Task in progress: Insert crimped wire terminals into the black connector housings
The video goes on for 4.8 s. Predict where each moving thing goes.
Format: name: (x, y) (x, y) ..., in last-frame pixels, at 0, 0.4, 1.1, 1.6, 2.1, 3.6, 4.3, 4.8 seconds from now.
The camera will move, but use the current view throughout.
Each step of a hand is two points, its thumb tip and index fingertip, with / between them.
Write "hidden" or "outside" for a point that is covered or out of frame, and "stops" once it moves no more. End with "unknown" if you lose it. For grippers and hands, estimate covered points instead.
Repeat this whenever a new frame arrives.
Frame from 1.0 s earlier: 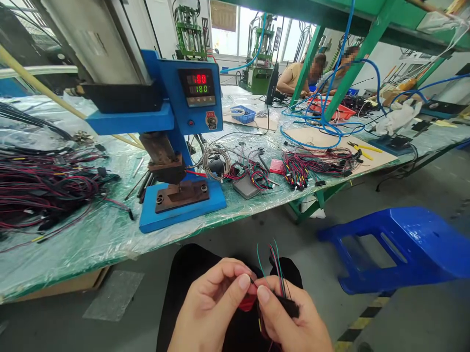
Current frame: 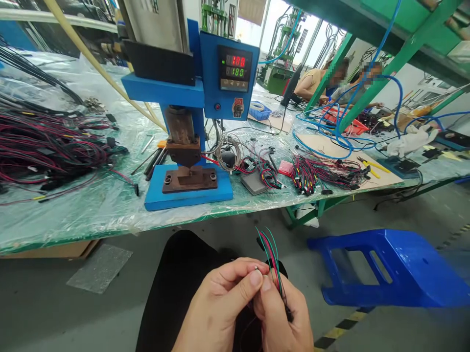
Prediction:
multicolored wire harness with black connectors: (278, 282) (278, 282) (279, 280) (275, 283) (294, 301) (300, 311) (299, 303) (301, 302)
left hand: (266, 272)/(271, 275) (264, 273)/(265, 273) (265, 278)/(273, 275) (258, 275)/(265, 274) (254, 296)/(264, 288) (243, 299)/(270, 300) (249, 298)/(267, 298) (248, 293)/(266, 293)
right hand: (261, 279)/(258, 273) (258, 288)/(256, 284) (266, 277)/(261, 288) (263, 278)/(258, 307) (264, 293)/(256, 299) (272, 301)/(265, 314) (271, 292)/(262, 302) (270, 293)/(261, 293)

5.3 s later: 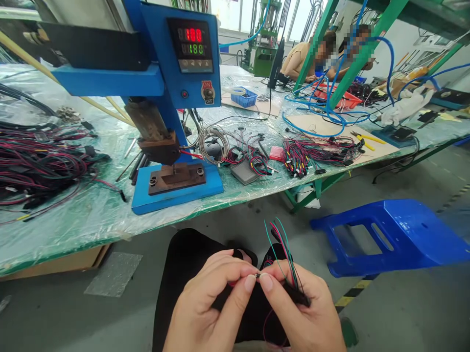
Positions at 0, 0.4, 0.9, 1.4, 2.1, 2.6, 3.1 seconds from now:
multicolored wire harness with black connectors: (288, 284) (287, 287) (286, 290) (289, 286) (286, 287) (281, 279) (262, 263)
left hand: (249, 280)/(260, 279) (245, 279)/(255, 283) (246, 281)/(257, 287) (247, 284)/(260, 286) (241, 282)/(258, 284) (245, 277)/(254, 284) (238, 264)/(242, 283)
right hand: (263, 276)/(258, 293) (261, 283)/(255, 289) (262, 285)/(253, 291) (265, 279)/(259, 288) (262, 282)/(252, 286) (256, 270)/(255, 284) (254, 264)/(252, 265)

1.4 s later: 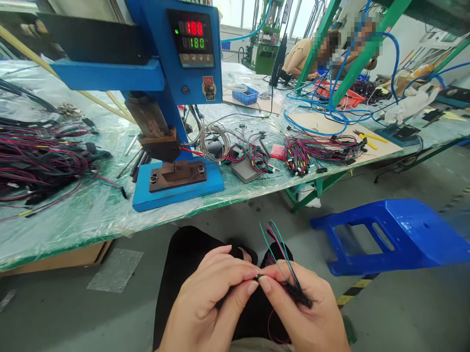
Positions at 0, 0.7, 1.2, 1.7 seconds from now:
multicolored wire harness with black connectors: (289, 284) (286, 285) (281, 276) (262, 261)
left hand: (247, 281)/(260, 283) (241, 279)/(258, 282) (245, 274)/(254, 282) (238, 261)/(242, 280)
right hand: (265, 277)/(259, 286) (262, 279)/(252, 284) (256, 268)/(255, 281) (254, 262)/(252, 263)

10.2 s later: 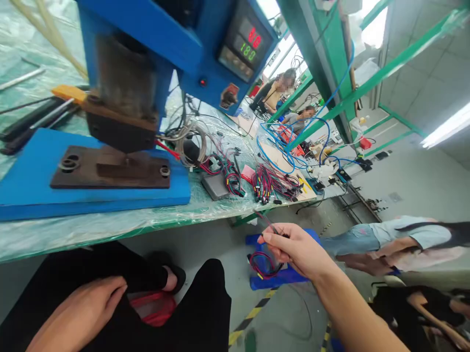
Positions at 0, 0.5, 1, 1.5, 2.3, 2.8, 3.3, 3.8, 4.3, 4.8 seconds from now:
multicolored wire harness with black connectors: (269, 250) (303, 295) (308, 309) (302, 313) (297, 313) (292, 310) (276, 312) (261, 320) outside outside
right hand: (260, 234)/(260, 244) (296, 281)/(289, 297) (300, 297)/(294, 318) (285, 311)/(286, 322) (286, 309)/(287, 330) (284, 299)/(282, 329) (273, 292)/(274, 324) (265, 309)/(271, 346) outside outside

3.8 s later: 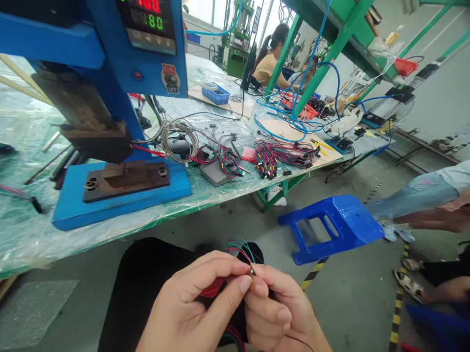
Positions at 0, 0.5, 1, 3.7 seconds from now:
multicolored wire harness with black connectors: (250, 275) (228, 302) (235, 336) (208, 277)
left hand: (250, 277)/(258, 280) (219, 314)/(232, 325) outside (178, 270)/(186, 258)
right hand: (257, 266)/(263, 294) (228, 302)/(227, 346) (233, 337)/outside (211, 260)/(180, 291)

